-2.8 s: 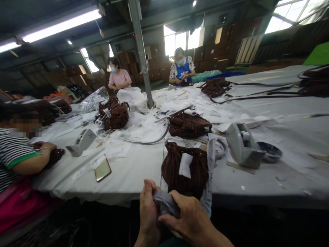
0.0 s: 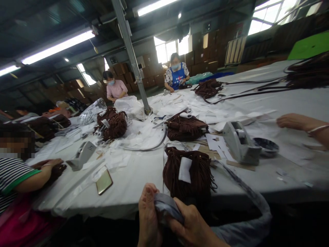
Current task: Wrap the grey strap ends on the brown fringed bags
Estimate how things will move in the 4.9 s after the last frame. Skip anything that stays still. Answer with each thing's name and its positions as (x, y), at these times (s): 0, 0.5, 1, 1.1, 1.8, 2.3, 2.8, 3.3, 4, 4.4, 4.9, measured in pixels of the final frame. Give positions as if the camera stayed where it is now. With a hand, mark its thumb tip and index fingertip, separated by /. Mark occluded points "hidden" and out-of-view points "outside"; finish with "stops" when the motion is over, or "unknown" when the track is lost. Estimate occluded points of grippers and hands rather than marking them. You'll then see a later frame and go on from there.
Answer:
grey wrapped bag strap: (166, 207) (165, 209) (168, 210) (169, 215) (166, 209) (169, 214) (164, 196) (170, 190) (189, 191) (196, 189) (198, 189)
left hand: (147, 184)/(153, 191) (144, 185)/(152, 193) (156, 188)/(158, 196) (176, 207)/(172, 201) (177, 209)/(172, 203) (185, 221)/(180, 206) (158, 180)/(155, 183) (154, 169)/(156, 175) (191, 179)/(187, 179) (195, 174)/(191, 176) (198, 174)/(196, 172)
right hand: (167, 215)/(169, 217) (164, 220)/(170, 216) (171, 223)/(174, 219) (179, 227)/(176, 220) (170, 227)/(169, 212) (172, 233)/(174, 214) (184, 184)/(181, 169) (173, 196)/(181, 197) (191, 198)/(192, 195) (194, 196)/(198, 194) (200, 195)/(203, 193)

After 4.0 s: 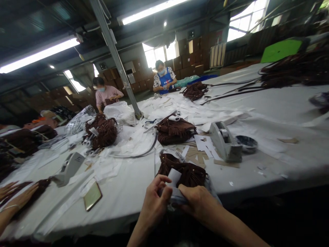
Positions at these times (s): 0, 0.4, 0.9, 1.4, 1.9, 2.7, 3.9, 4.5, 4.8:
grey wrapped bag strap: (175, 196) (180, 193) (183, 193) (172, 182) (157, 162) (139, 149) (158, 164) (147, 161) (147, 158)
brown fringed bag: (184, 177) (184, 177) (184, 177) (180, 198) (174, 185) (179, 189) (178, 185) stops
left hand: (174, 184)/(172, 184) (178, 179)/(176, 180) (181, 179)/(181, 176) (167, 161)/(168, 163) (152, 146)/(153, 146) (136, 134)/(137, 136) (158, 156)/(158, 153) (131, 147)/(136, 149) (127, 146)/(136, 148)
right hand: (178, 203)/(179, 200) (180, 200)/(184, 198) (186, 199)/(190, 196) (199, 192)/(198, 185) (191, 183)/(189, 168) (191, 172)/(189, 170) (157, 147)/(156, 154) (157, 143)/(163, 153) (150, 155)/(154, 155)

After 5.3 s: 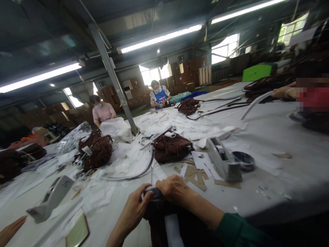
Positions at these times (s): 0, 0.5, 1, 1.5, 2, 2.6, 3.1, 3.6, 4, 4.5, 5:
small cardboard strip: hidden hidden hidden hidden (200, 178) (187, 169) (177, 164) (165, 206) (165, 208) (153, 187) (154, 198)
left hand: (152, 190)/(154, 188) (159, 201)/(163, 200) (143, 188)/(144, 200) (146, 192)/(148, 205) (146, 195)/(148, 210) (146, 192)/(148, 203) (145, 189)/(147, 200) (148, 192)/(151, 201) (148, 195)/(151, 195) (157, 201)/(143, 185) (152, 198)/(156, 202)
right hand: (158, 190)/(160, 189) (163, 196)/(164, 198) (180, 170)/(178, 166) (195, 185)/(190, 182) (201, 183)/(200, 180) (195, 176)/(191, 172) (185, 170)/(185, 170) (172, 206)/(175, 216) (172, 207)/(176, 220) (159, 203)/(157, 205) (164, 208)/(167, 204)

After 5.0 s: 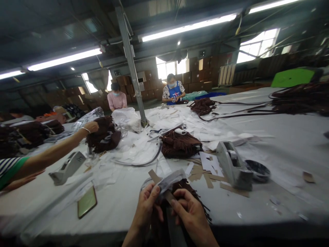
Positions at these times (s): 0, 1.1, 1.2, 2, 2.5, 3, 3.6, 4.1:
grey wrapped bag strap: (162, 188) (165, 197) (165, 197) (161, 195) (157, 200) stops
small cardboard strip: (161, 187) (166, 186) (165, 185) (161, 183) (160, 186) (159, 192) (161, 193) (164, 196)
left hand: (160, 186)/(163, 190) (170, 196)/(174, 197) (170, 196)/(174, 197) (165, 190)/(167, 195) (161, 188)/(162, 197) (159, 180)/(159, 192) (164, 194)/(164, 201) (168, 207)/(170, 202)
right hand: (171, 197)/(172, 195) (172, 188)/(166, 189) (172, 188)/(166, 190) (169, 195)/(162, 187) (168, 199)/(159, 194) (167, 203)/(159, 201) (166, 206)/(163, 205) (170, 199)/(166, 188)

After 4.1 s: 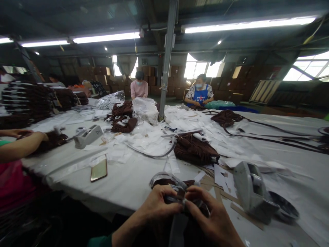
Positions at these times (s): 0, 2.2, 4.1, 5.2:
grey wrapped bag strap: (174, 195) (177, 194) (182, 195) (181, 200)
small cardboard strip: (180, 195) (178, 186) (183, 190) (184, 197)
left hand: (183, 207)/(185, 203) (179, 192)/(178, 188) (182, 192)/(180, 192) (185, 201)/(182, 200)
right hand: (186, 201)/(184, 188) (184, 189)/(180, 184) (256, 224)/(251, 228) (187, 202)/(183, 209)

